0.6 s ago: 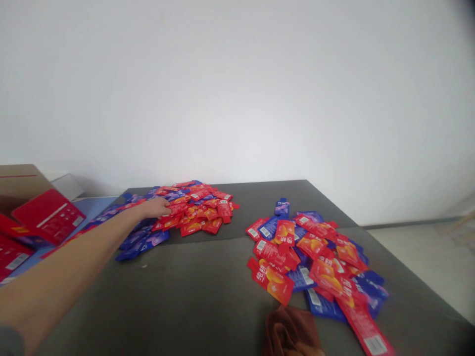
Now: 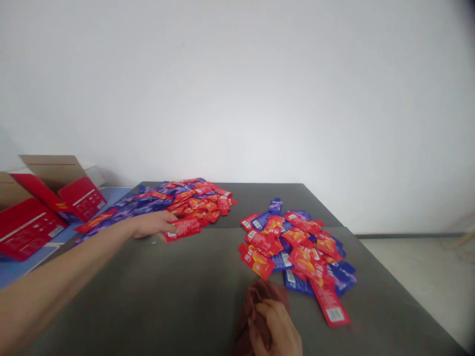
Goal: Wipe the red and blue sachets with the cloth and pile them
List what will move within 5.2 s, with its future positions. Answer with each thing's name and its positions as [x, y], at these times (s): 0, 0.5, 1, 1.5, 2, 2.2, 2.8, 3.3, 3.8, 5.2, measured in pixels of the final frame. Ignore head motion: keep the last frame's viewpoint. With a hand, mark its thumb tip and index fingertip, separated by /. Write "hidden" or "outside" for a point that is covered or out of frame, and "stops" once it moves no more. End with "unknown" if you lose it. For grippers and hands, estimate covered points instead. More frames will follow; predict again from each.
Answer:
brown cloth: [258, 309] [215, 308] [227, 309] [247, 309] [244, 304] [222, 320] [217, 327] [216, 327] [214, 333] [239, 322]
red sachet: [183, 229] [207, 293] [214, 292] [219, 295] [218, 293] [213, 295] [210, 289] hidden hidden [220, 297]
left hand: [181, 234]/[179, 237] [212, 305]/[215, 301] [214, 300]/[213, 296] [213, 302]/[212, 302] stops
right hand: [253, 319]/[251, 310] [223, 280]/[225, 277] [238, 278]/[238, 275] [250, 281]/[249, 279] [249, 277]/[246, 275] [226, 291]/[227, 288] [218, 298]/[220, 296] [221, 298]/[221, 295] [219, 300]/[219, 299] [240, 286]/[239, 285]

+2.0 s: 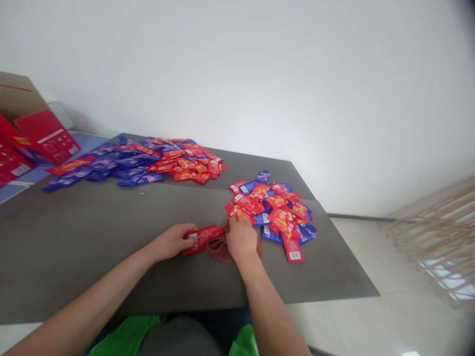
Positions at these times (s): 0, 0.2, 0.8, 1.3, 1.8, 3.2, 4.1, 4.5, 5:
brown cloth: [225, 247] [206, 255] [201, 260] [201, 260] [199, 263] [220, 257] [214, 256] [238, 244] [237, 249]
left hand: [199, 243]/[197, 244] [199, 244]/[198, 244] [198, 245]/[200, 244] [200, 244]/[200, 245] [200, 243]/[198, 246] [200, 243]/[198, 246] [201, 243]/[198, 246] [198, 244]/[196, 247] [175, 249]/[181, 245]
right hand: [232, 228]/[230, 227] [212, 236]/[213, 234] [204, 240]/[205, 240] [207, 241]/[207, 239] [205, 242]/[205, 241] [223, 233]/[223, 233] [220, 235]/[219, 234] [250, 226]/[249, 224] [249, 230]/[248, 228]

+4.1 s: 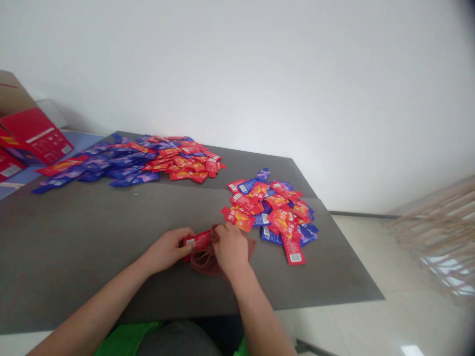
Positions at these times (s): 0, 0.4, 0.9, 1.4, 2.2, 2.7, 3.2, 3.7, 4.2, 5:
brown cloth: [209, 259] [235, 245] [234, 251] [234, 252] [231, 257] [195, 267] [183, 269] [183, 271] [187, 268] [213, 245]
red sachet: [200, 241] [202, 246] [200, 246] [198, 237] [194, 223] [191, 239] [198, 235] [193, 239] [186, 242] [194, 240]
left hand: [195, 246]/[193, 249] [193, 248]/[191, 250] [167, 253]/[175, 248] unknown
right hand: [216, 237]/[215, 236] [247, 227]/[246, 224] [246, 232]/[245, 230] [246, 233]/[246, 230] [240, 237]/[239, 234] [202, 241]/[203, 240] [182, 248]/[182, 245] [191, 241]/[191, 238] [197, 239]/[196, 236] [220, 225]/[218, 225]

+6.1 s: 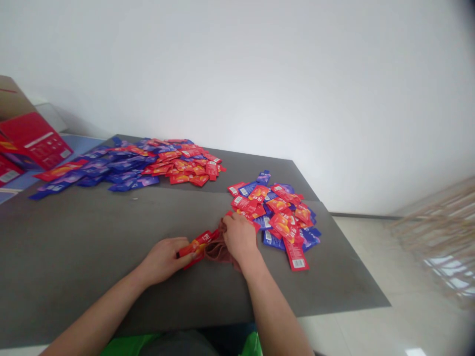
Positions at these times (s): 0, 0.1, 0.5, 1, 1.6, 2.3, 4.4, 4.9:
brown cloth: [220, 250] [215, 256] [220, 249] [221, 250] [224, 254] [227, 277] hidden hidden
red sachet: [197, 247] [198, 248] [197, 248] [198, 248] [200, 247] [216, 213] [254, 236] [254, 236]
left hand: [199, 252]/[188, 260] [198, 252]/[187, 261] [198, 252]/[188, 260] [198, 252]/[188, 260] [198, 252]/[188, 260] [219, 213]/[218, 219] [103, 185]/[100, 180] [92, 180]/[83, 179]
right hand: [226, 228]/[224, 228] [218, 233]/[217, 232] [226, 228]/[225, 229] [226, 230]/[225, 229] [230, 233]/[228, 232] [224, 273]/[222, 267] unknown

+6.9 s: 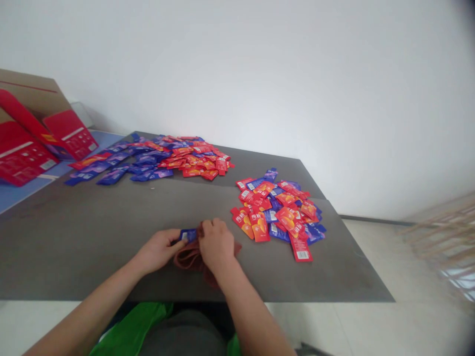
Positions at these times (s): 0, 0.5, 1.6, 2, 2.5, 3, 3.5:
brown cloth: [197, 256] [201, 256] [218, 254] [191, 265] [186, 264] [180, 269] [184, 266]
right hand: [205, 229]/[206, 229] [209, 231]/[208, 231] [226, 232]/[224, 233] [202, 240]/[203, 239] [198, 242]/[198, 240] [190, 242]/[190, 241] [193, 242]/[194, 241]

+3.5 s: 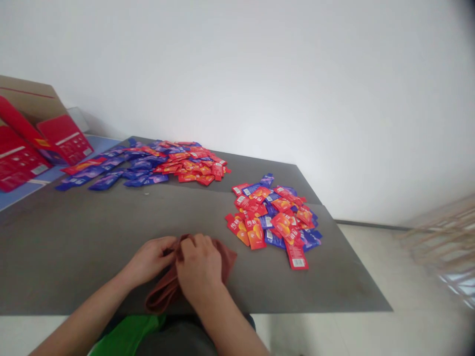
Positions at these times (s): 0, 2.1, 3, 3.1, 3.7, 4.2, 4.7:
brown cloth: [177, 277] [224, 286] [225, 286] [225, 285] [198, 247] [177, 254] [177, 260]
blue sachet: hidden [197, 250] [198, 223] [198, 223] [188, 230] [194, 223] hidden
left hand: [180, 252]/[173, 260] [175, 267]/[186, 252] [193, 232]/[190, 233] [194, 232]/[188, 234] [191, 242]/[182, 249] [185, 244]/[181, 247] [186, 243]/[184, 251]
right hand: [186, 251]/[188, 250] [235, 263]/[235, 263] [236, 262]/[235, 263] [236, 261]/[236, 262] [205, 225]/[205, 224] [179, 230]/[180, 228] [182, 230]/[180, 227]

